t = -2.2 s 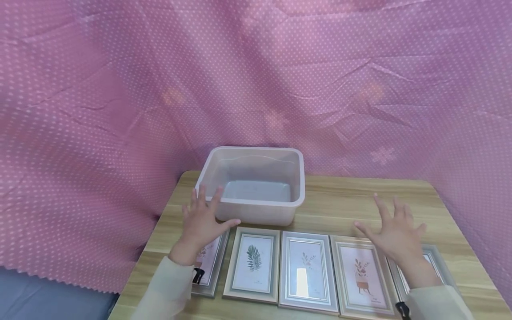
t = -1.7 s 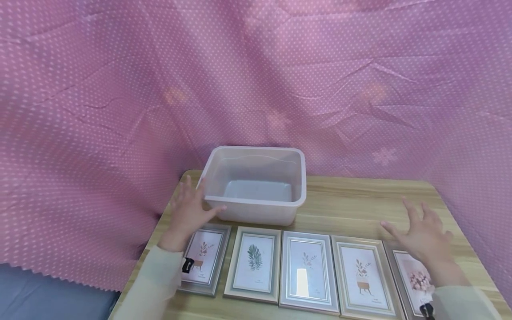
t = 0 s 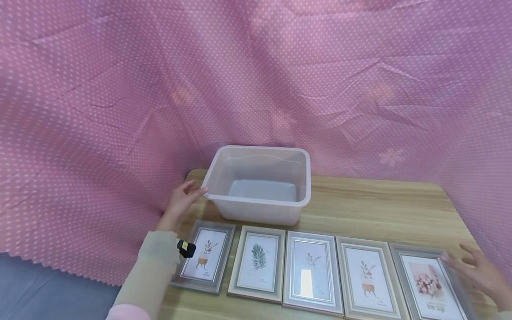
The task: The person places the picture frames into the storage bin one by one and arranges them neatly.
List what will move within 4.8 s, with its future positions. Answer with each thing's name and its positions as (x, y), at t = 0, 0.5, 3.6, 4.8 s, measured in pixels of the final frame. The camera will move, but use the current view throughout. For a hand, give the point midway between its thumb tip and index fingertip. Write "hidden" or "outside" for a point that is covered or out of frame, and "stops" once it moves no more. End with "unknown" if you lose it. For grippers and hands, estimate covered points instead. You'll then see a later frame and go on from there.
gray picture frame with flower bouquet photo: (428, 285) (428, 285) hidden (434, 210)

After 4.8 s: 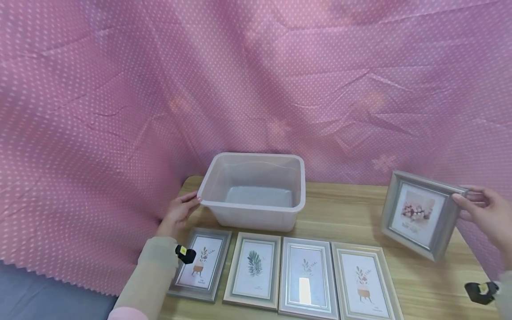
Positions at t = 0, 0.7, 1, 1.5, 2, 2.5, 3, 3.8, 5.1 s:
gray picture frame with flower bouquet photo: (418, 214) (376, 177) (358, 164) (324, 153) (304, 157) (299, 167) (297, 172) (297, 177) (297, 184)
right hand: (453, 193) (409, 173) (389, 164) (349, 154) (321, 158) (306, 167) (299, 174) (295, 183) (293, 195)

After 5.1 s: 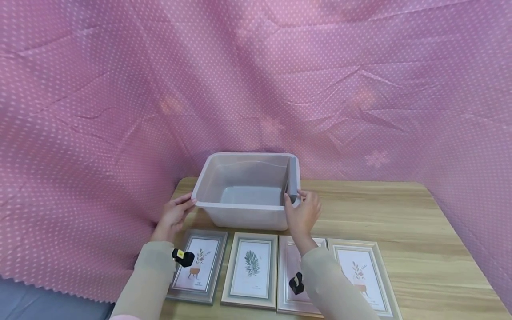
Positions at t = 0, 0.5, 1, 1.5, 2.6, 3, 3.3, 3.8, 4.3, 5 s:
right hand: (288, 193) (288, 193) (292, 200) (312, 213) (363, 226) (369, 237) (370, 243) (369, 248) (369, 249) (377, 242)

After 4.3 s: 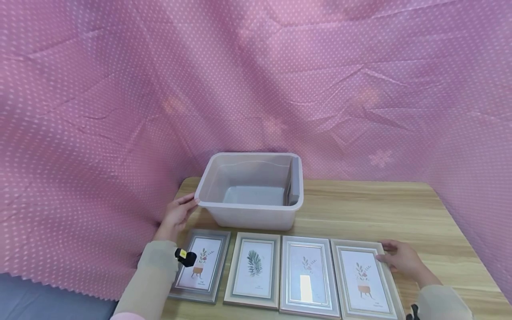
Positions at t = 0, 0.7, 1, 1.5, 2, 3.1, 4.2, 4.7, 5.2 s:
beige picture frame with potted plant print: (364, 280) (369, 273) (372, 267) (371, 255) (372, 240) (360, 189) (326, 138) (300, 138) (283, 152)
right hand: (374, 250) (381, 242) (386, 235) (393, 220) (396, 207) (389, 178) (351, 143) (322, 144) (295, 156)

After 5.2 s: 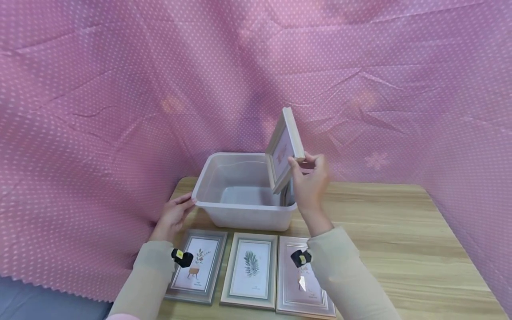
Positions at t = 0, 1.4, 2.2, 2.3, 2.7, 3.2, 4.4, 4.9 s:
beige picture frame with potted plant print: (283, 152) (282, 177) (283, 180) stops
right hand: (293, 157) (277, 186) (278, 192) (278, 192) (279, 194) (279, 194) (291, 207) (306, 220)

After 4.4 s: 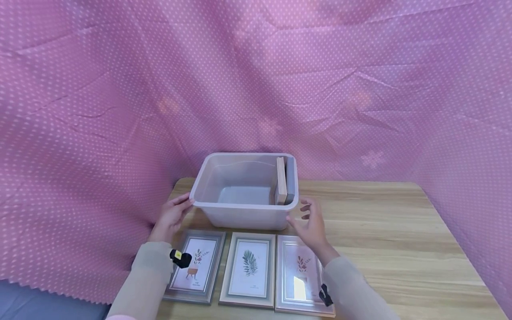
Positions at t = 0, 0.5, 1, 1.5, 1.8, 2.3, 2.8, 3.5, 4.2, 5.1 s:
pearl white picture frame with potted plant print: (302, 274) (302, 274) (302, 274) (302, 274) (302, 274) (303, 273) (303, 277) (309, 270) (316, 258) (334, 229)
right hand: (289, 208) (304, 220) (318, 230) (319, 239) (317, 242) (316, 246) (317, 248) (324, 240) (334, 223) (353, 200)

